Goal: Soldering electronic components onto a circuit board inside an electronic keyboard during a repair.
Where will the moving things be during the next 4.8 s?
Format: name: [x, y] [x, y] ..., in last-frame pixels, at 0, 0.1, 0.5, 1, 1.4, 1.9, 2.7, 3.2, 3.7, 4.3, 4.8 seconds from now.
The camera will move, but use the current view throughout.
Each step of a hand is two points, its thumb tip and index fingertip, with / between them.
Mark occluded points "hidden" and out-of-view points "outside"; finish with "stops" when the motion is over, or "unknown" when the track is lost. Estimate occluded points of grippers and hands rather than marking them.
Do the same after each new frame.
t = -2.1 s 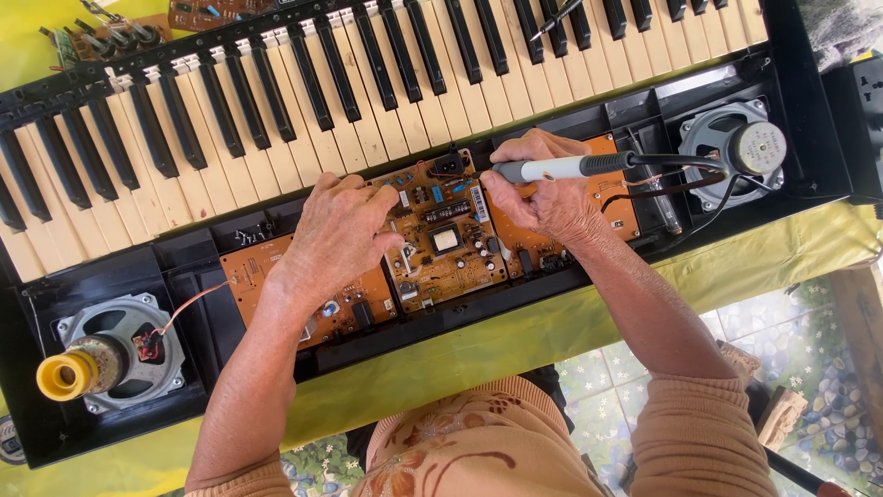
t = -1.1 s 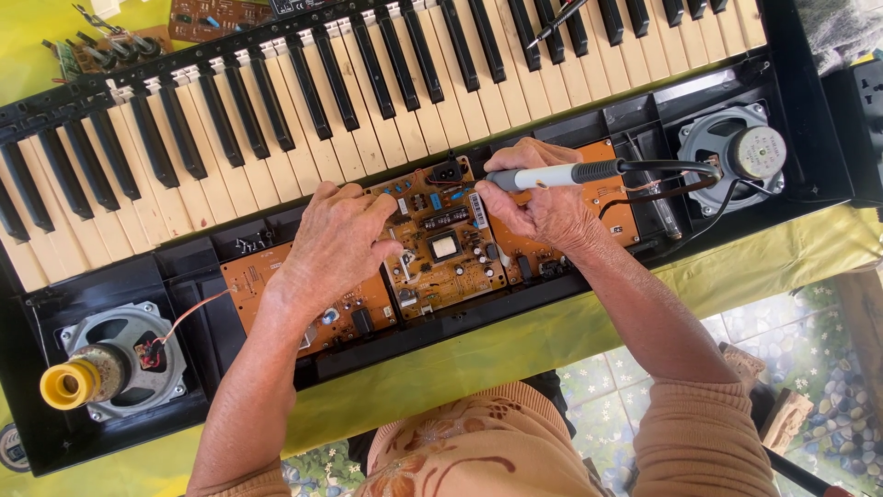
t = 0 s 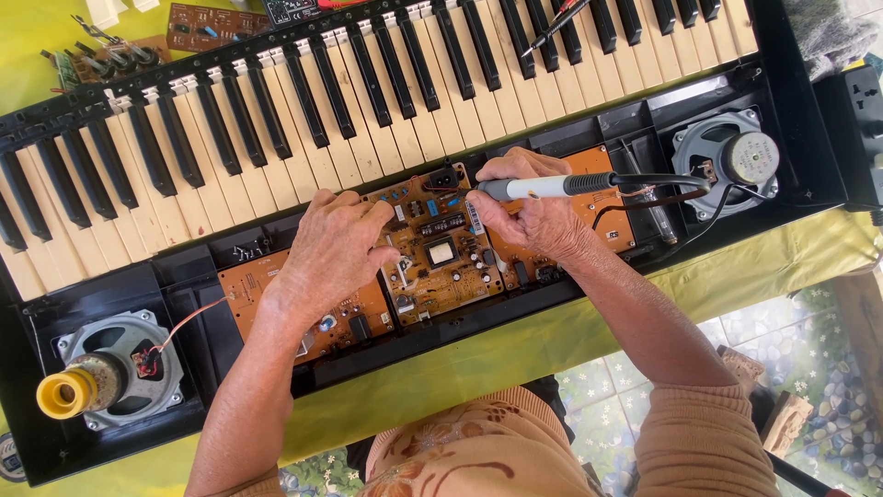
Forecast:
grey and white soldering iron: [534, 188] [534, 187] [544, 181] [518, 193] [519, 194] [510, 208] [628, 240] [596, 258] [621, 258] [630, 262] [629, 262]
left hand: [388, 254]/[381, 229] [387, 255]/[380, 228] [387, 255]/[382, 227] [387, 255]/[382, 227] [392, 255]/[382, 228] [391, 256]/[382, 228] [449, 257]/[437, 228] [431, 237]/[434, 224] [436, 236]/[436, 216] [437, 250]/[444, 238] [435, 258]/[452, 246]
right hand: [471, 187]/[480, 174] [474, 185]/[483, 172] [469, 191]/[474, 178] [455, 201]/[459, 185] [452, 205]/[456, 189] [452, 205]/[452, 201] [591, 232]/[580, 207] [560, 242]/[555, 219] [595, 242]/[585, 220] stops

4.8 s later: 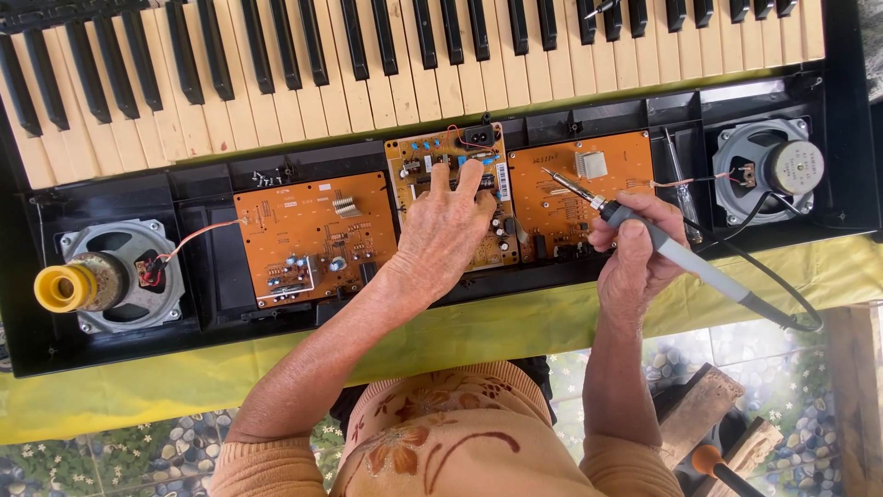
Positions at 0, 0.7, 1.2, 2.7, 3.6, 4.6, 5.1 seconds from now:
grey and white soldering iron: [664, 244] [625, 225] [630, 239] [677, 267] [656, 199] [571, 116] [548, 108]
tan circuit board with green underside: [451, 200] [458, 200] [481, 197] [460, 204] stops
left hand: [460, 215]/[479, 205] [459, 217]/[477, 206] [481, 230]/[488, 201] [426, 219]/[413, 184] [426, 216]/[416, 184] [422, 256]/[412, 201] [421, 256]/[414, 210]
right hand: [634, 220]/[624, 197] [578, 207]/[579, 186] [585, 226]/[573, 203] [652, 246]/[657, 222] [601, 181]/[603, 163] [503, 114]/[504, 104] [485, 112]/[484, 108]

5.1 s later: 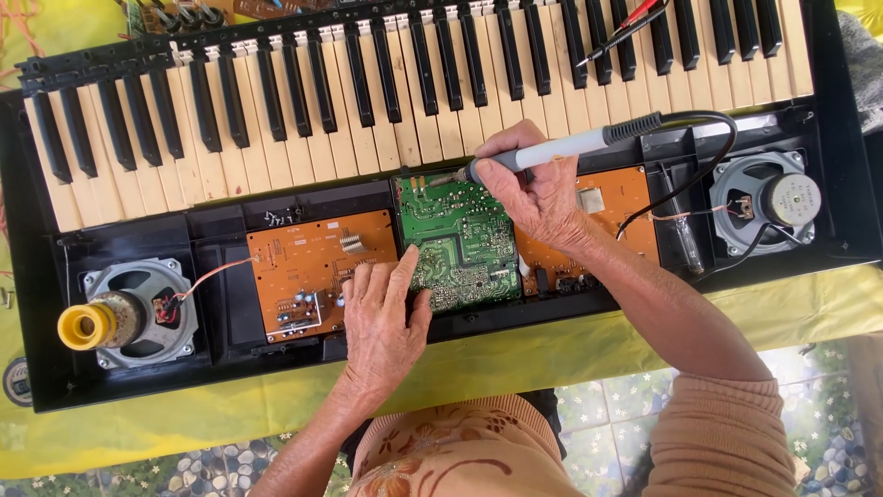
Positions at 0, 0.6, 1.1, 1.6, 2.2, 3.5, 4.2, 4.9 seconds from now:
grey and white soldering iron: [538, 153] [541, 167] [535, 178] [536, 188] [523, 236] [537, 212] [542, 213] [547, 202]
left hand: [422, 291]/[413, 248] [424, 289]/[415, 246] [432, 288]/[396, 239] [431, 288]/[400, 239] stops
right hand: [479, 158]/[478, 154] [483, 168]/[482, 164] [476, 184]/[478, 166] [475, 192]/[477, 174] [451, 218]/[479, 205] [474, 195]/[491, 194] [477, 192]/[493, 192] [478, 180]/[492, 184]

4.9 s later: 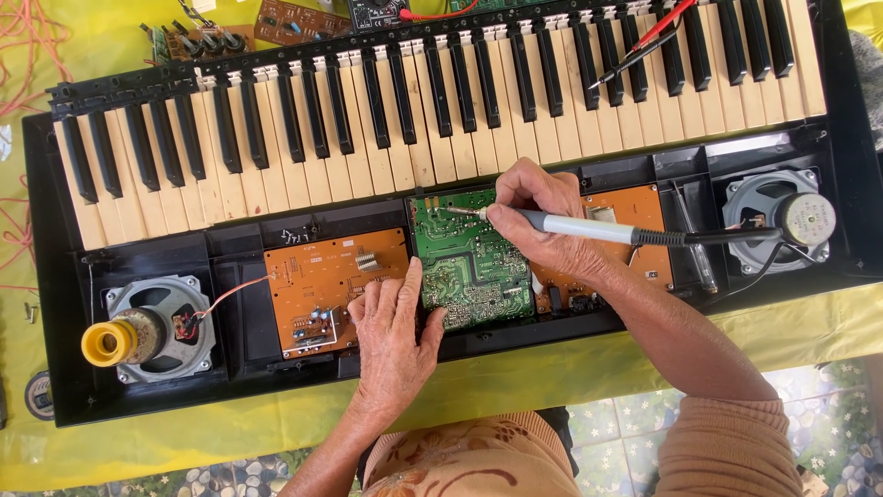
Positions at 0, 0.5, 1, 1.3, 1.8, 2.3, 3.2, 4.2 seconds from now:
grey and white soldering iron: [560, 225] [560, 228] [561, 226] [564, 210] [591, 158] [597, 199] [603, 197] [646, 140]
yellow solder spool: [108, 342] [108, 342] [108, 342] [108, 342] [108, 342] [108, 342] [117, 335] [402, 217]
left hand: [439, 306]/[418, 259] [439, 306]/[418, 258] [444, 306]/[415, 263] [439, 309]/[419, 263] [439, 310]/[417, 269] [358, 320]/[317, 293] [145, 327]/[115, 335] [412, 239]/[410, 206]
right hand: [492, 203]/[505, 206] [487, 208]/[479, 183] [484, 208]/[494, 204] [486, 211]/[495, 195] [526, 165]/[519, 152] [540, 187]/[552, 150] [536, 186]/[545, 163] [568, 142]/[567, 132]

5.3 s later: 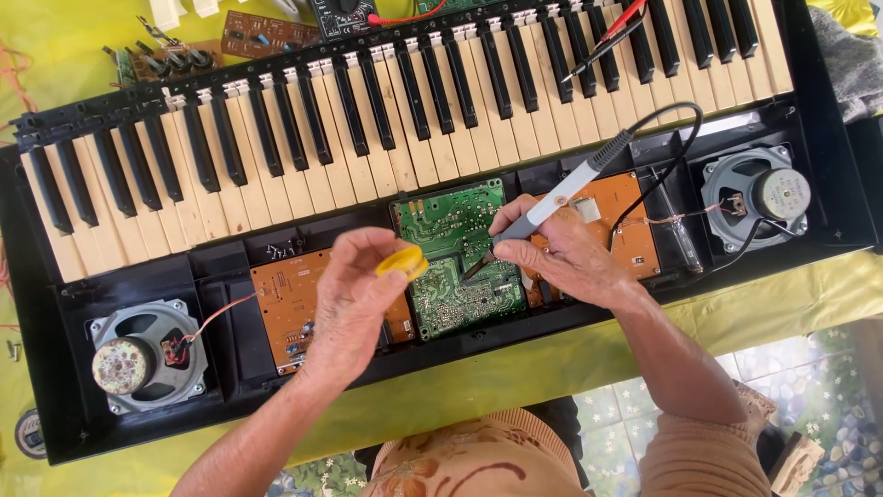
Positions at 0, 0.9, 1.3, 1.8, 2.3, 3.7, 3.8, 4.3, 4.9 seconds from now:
grey and white soldering iron: [549, 206] [563, 210] [552, 207] [589, 218] [579, 218] [570, 192] [559, 183] [546, 182] [535, 184]
yellow solder spool: [402, 265] [398, 275] [393, 283] [421, 279] [413, 284] [364, 240] [360, 242] [347, 241] [351, 240]
left hand: [403, 273]/[388, 232] [399, 281]/[391, 244] [393, 290]/[386, 249] [422, 286]/[415, 242] [421, 293]/[416, 254] [381, 255]/[366, 227] [374, 260]/[359, 226] [359, 259]/[350, 223] [363, 258]/[353, 222]
right hand: [498, 242]/[493, 233] [504, 246]/[495, 236] [500, 246]/[490, 237] [529, 244]/[520, 231] [522, 248]/[514, 236] [491, 203]/[496, 183] [481, 199]/[487, 179] [477, 195]/[481, 179] [468, 199]/[472, 183]

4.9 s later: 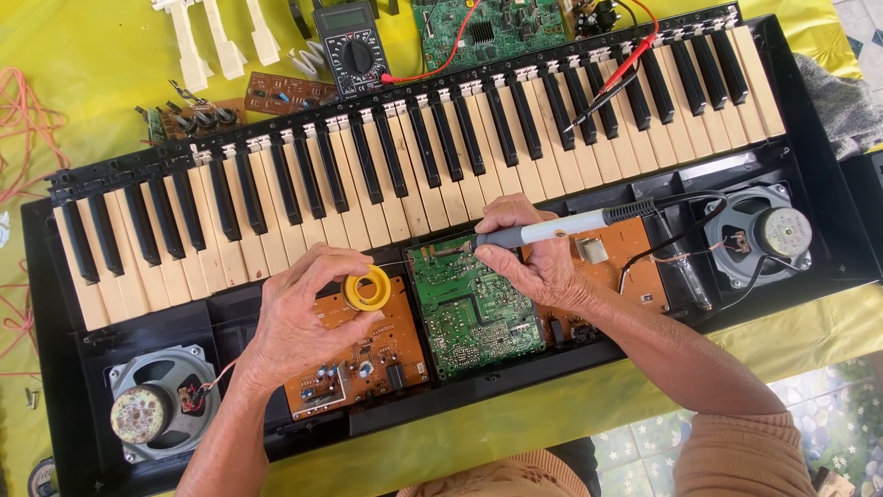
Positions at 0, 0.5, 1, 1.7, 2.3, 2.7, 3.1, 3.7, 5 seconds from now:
grey and white soldering iron: [542, 231] [538, 232] [547, 226] [570, 221] [561, 223] [557, 224] [557, 223] [577, 210] [567, 217]
yellow solder spool: [367, 289] [366, 287] [375, 285] [404, 293] [398, 290] [396, 288] [397, 287] [405, 282] [404, 283]
left hand: [378, 304]/[370, 272] [381, 305]/[369, 272] [388, 303]/[377, 270] [412, 310]/[405, 275] [406, 307]/[399, 269] [403, 305]/[398, 271] [405, 303]/[397, 269] [420, 299]/[408, 265] [416, 301]/[406, 268]
right hand: [478, 245]/[481, 229] [474, 246]/[476, 229] [483, 240]/[487, 225] [503, 237]/[507, 227] [499, 239]/[504, 228] [495, 241]/[499, 231] [496, 238]/[500, 230] [513, 223]/[518, 215] [504, 235]/[508, 225]

